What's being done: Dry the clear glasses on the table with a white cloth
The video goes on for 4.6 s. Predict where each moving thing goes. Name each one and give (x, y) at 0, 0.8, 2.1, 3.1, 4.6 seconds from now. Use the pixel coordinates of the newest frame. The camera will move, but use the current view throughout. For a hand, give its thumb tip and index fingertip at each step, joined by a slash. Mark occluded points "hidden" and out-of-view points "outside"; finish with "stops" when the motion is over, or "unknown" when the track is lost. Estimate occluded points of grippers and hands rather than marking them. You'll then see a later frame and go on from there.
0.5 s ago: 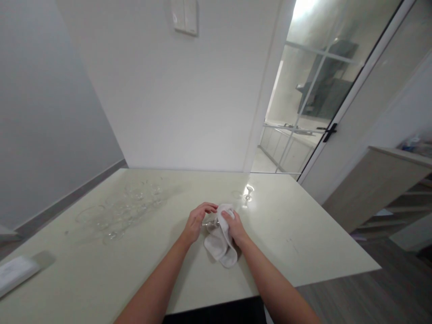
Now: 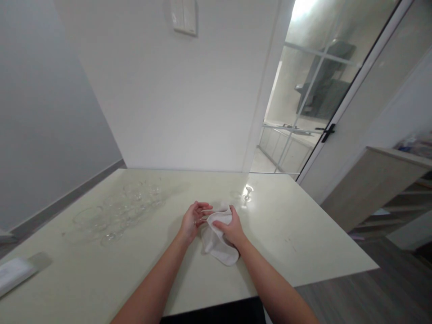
left hand: (200, 203)/(208, 207) (207, 205)/(210, 214) (207, 204)/(207, 213) (212, 208)/(209, 215) (215, 211)/(214, 208)
right hand: (215, 223)/(222, 210) (234, 206)/(225, 209) (219, 218)/(216, 219) (225, 214)/(224, 209) (210, 232)/(209, 215)

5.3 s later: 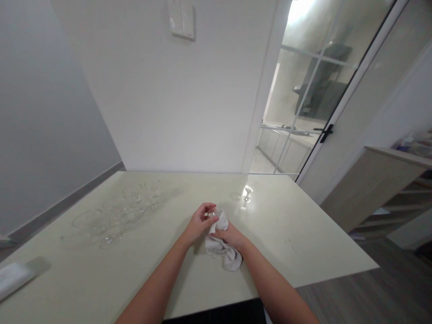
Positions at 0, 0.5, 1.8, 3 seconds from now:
white cloth: (221, 241) (221, 242) (219, 239) (213, 233)
clear stemmed glass: (215, 220) (216, 219) (213, 219) (197, 208)
left hand: (217, 218)/(215, 207) (214, 216)/(214, 206) (205, 207)/(206, 201) (204, 206)/(187, 193)
right hand: (211, 234)/(209, 220) (214, 232)/(210, 222) (219, 217)/(213, 218) (215, 219)/(213, 218)

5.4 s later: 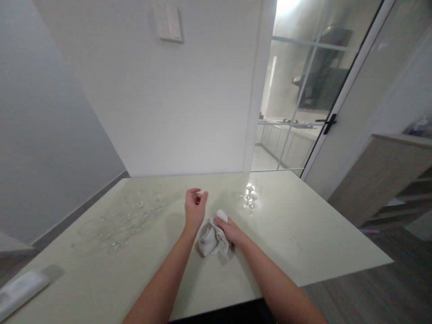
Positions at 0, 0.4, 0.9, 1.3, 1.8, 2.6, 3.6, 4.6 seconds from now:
white cloth: hidden (217, 236) (216, 235) (220, 226) (231, 212) (225, 227) stops
clear stemmed glass: (158, 198) (158, 198) (156, 199) (175, 195) (219, 213) (220, 218) (221, 215) (222, 219)
left hand: (208, 196)/(203, 193) (171, 205)/(161, 209) (172, 202)/(157, 202) (182, 197)/(178, 198) (213, 218)/(211, 215) (213, 212)/(211, 219) (213, 213)/(215, 215) (206, 205)/(206, 214)

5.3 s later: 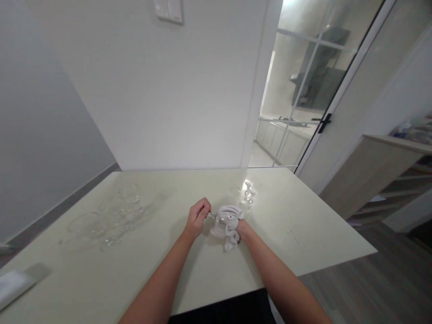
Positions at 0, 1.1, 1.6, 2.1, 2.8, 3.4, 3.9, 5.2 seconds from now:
clear stemmed glass: (223, 219) (221, 217) (219, 207) (231, 208) (219, 213) (219, 213) (219, 214) (222, 211)
left hand: (209, 206)/(208, 214) (207, 200)/(206, 209) (204, 197)/(205, 207) (221, 213)/(221, 220) (217, 210)/(216, 200) (218, 210)/(218, 199) (218, 210)/(218, 201) (219, 211)/(218, 205)

